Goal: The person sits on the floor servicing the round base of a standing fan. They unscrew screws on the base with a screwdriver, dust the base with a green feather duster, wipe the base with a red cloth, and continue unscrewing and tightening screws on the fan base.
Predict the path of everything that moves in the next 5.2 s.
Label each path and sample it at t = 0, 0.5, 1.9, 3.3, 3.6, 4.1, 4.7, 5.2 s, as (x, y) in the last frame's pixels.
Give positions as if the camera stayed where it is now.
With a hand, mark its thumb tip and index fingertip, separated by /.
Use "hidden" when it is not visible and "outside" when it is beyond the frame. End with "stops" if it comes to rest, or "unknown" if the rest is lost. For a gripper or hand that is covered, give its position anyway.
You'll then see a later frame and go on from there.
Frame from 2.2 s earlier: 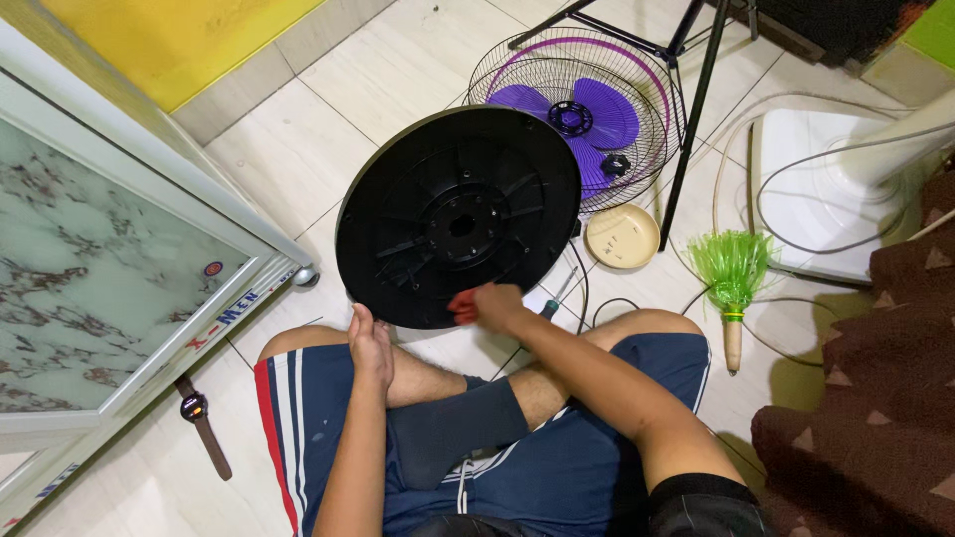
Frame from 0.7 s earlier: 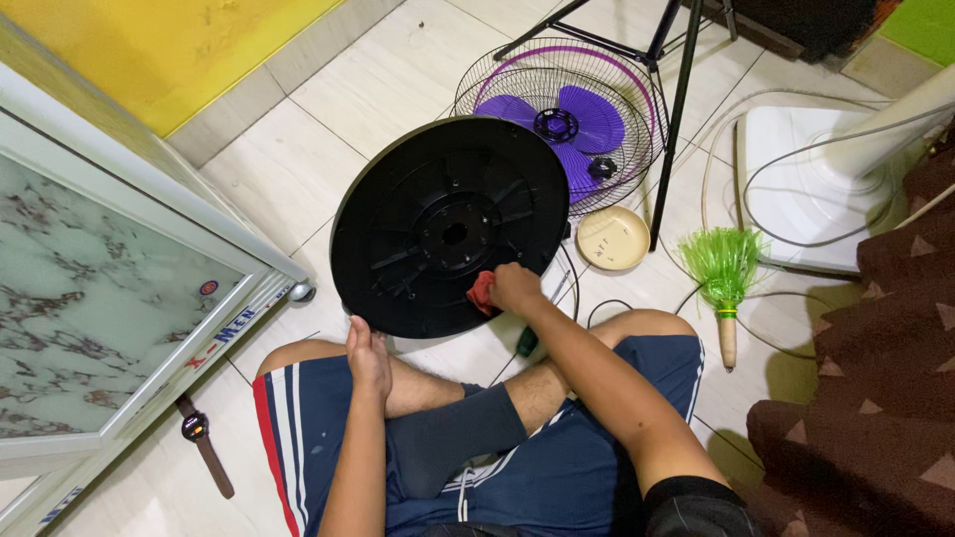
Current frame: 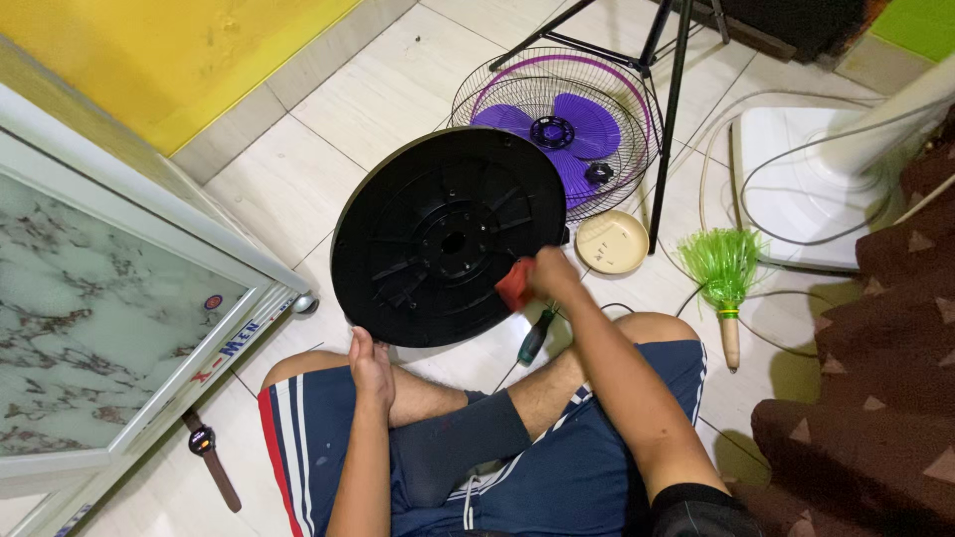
red cloth: (515, 283) (528, 257) (545, 203) (531, 228) stops
right hand: (527, 268)/(537, 271) (540, 250)/(538, 241) (538, 215)/(538, 203) (526, 235)/(535, 210) stops

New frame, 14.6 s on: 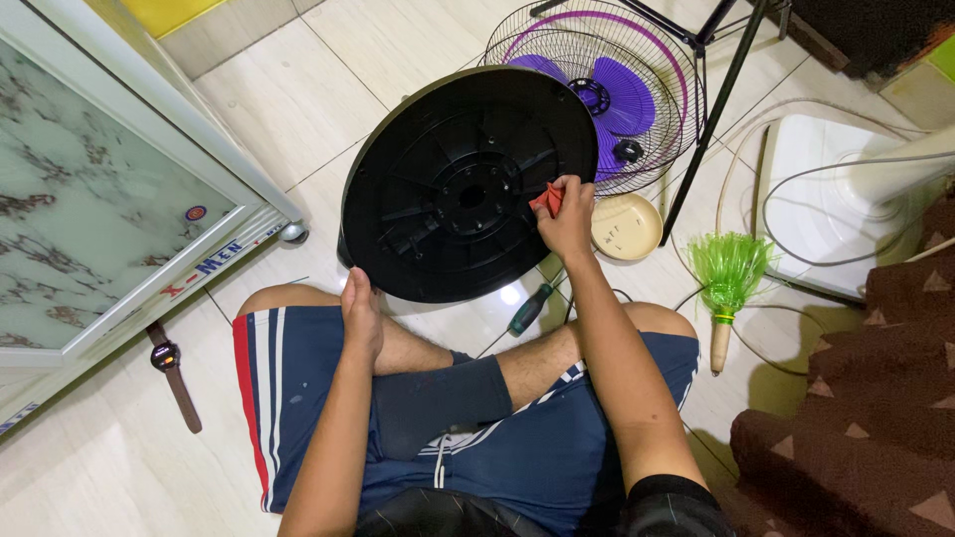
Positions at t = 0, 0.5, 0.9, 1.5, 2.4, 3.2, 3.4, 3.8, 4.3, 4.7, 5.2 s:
red cloth: (546, 198) (547, 200) (548, 199) (548, 201) (549, 199) (566, 173) (558, 182) (548, 205) (524, 235) (529, 222) (550, 193)
right hand: (540, 207)/(559, 183) (541, 208)/(559, 183) (541, 208)/(560, 183) (542, 209)/(561, 185) (547, 208)/(562, 183) (568, 183)/(573, 167) (563, 191)/(568, 176) (553, 205)/(557, 199) (527, 229)/(535, 224) (539, 214)/(536, 213) (558, 197)/(560, 184)

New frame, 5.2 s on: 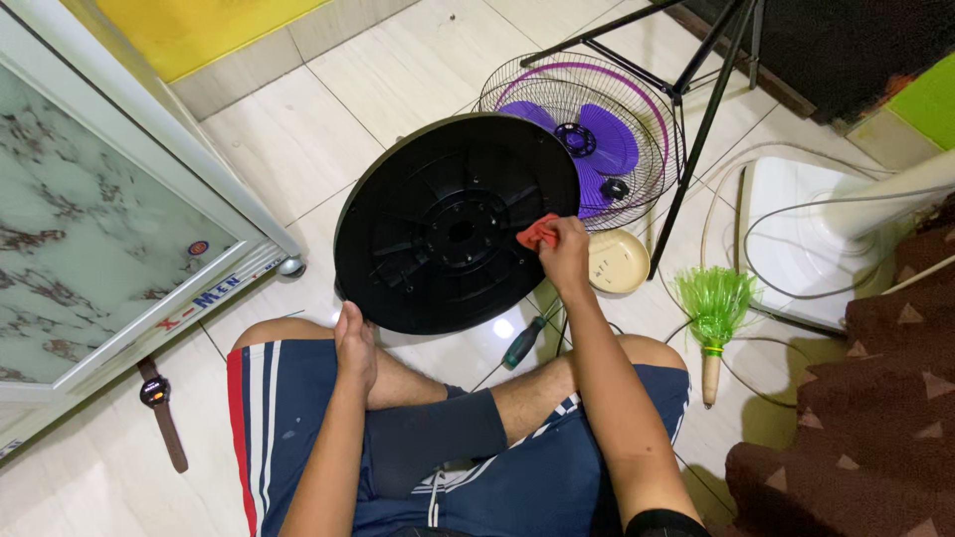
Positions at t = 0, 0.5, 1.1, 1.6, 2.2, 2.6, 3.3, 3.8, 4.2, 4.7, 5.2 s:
round black fan base: (458, 225) (457, 228) (456, 228) (456, 228) (462, 222) (462, 218) (477, 216) (426, 239) stops
red cloth: (537, 233) (524, 200) (492, 188) (499, 211) (526, 270) (524, 292) stops
green-handled screwdriver: (521, 346) (521, 346) (521, 346) (521, 346) (521, 346) (516, 345) (599, 315) (540, 312) (529, 306) (756, 191) (714, 265)
left hand: (349, 303)/(363, 285) (346, 306)/(363, 288) (343, 308)/(358, 289) (347, 307)/(361, 289) (362, 296)/(374, 289) (368, 292)/(380, 283) (389, 293)/(396, 286) (379, 312)/(343, 300) (483, 285)/(488, 280) (573, 324)/(573, 307) (550, 321)/(551, 321)
right hand: (545, 236)/(547, 224) (530, 230)/(529, 206) (490, 220)/(481, 202) (519, 239)/(510, 204) (570, 273)/(578, 276) (521, 323)/(549, 304) (599, 301)/(596, 300) (577, 313)/(545, 299) (558, 310)/(538, 294) (745, 216)/(733, 209) (704, 289)/(693, 287)

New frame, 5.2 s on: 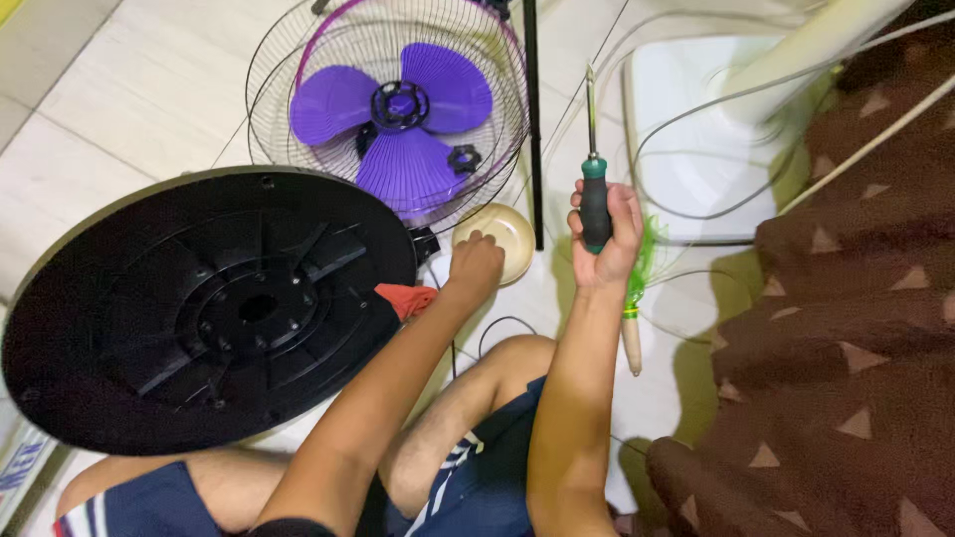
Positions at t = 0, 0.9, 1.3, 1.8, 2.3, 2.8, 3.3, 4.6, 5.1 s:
green-handled screwdriver: (594, 191) (203, 392) (295, 513) (338, 488) (347, 490) (379, 408) (366, 392) (338, 398) (325, 406)
small metal screw: hidden (257, 373) (236, 402) (253, 412) (262, 422) (368, 300) (374, 284) (336, 278) (307, 299)
left hand: (492, 263)/(493, 262) (260, 389)/(253, 370) (233, 413)/(229, 412) (245, 413)/(255, 409) (250, 421)/(255, 413) (357, 297)/(351, 294) (382, 277)/(379, 284) (382, 293)/(395, 285) (187, 338)/(91, 359)
right hand: (622, 193)/(611, 192) (418, 302)/(411, 268) (440, 412)/(437, 385) (465, 408)/(460, 379) (468, 408)/(461, 383) (432, 378)/(435, 356) (418, 372)/(421, 340) (410, 374)/(429, 334) (395, 370)/(415, 350)

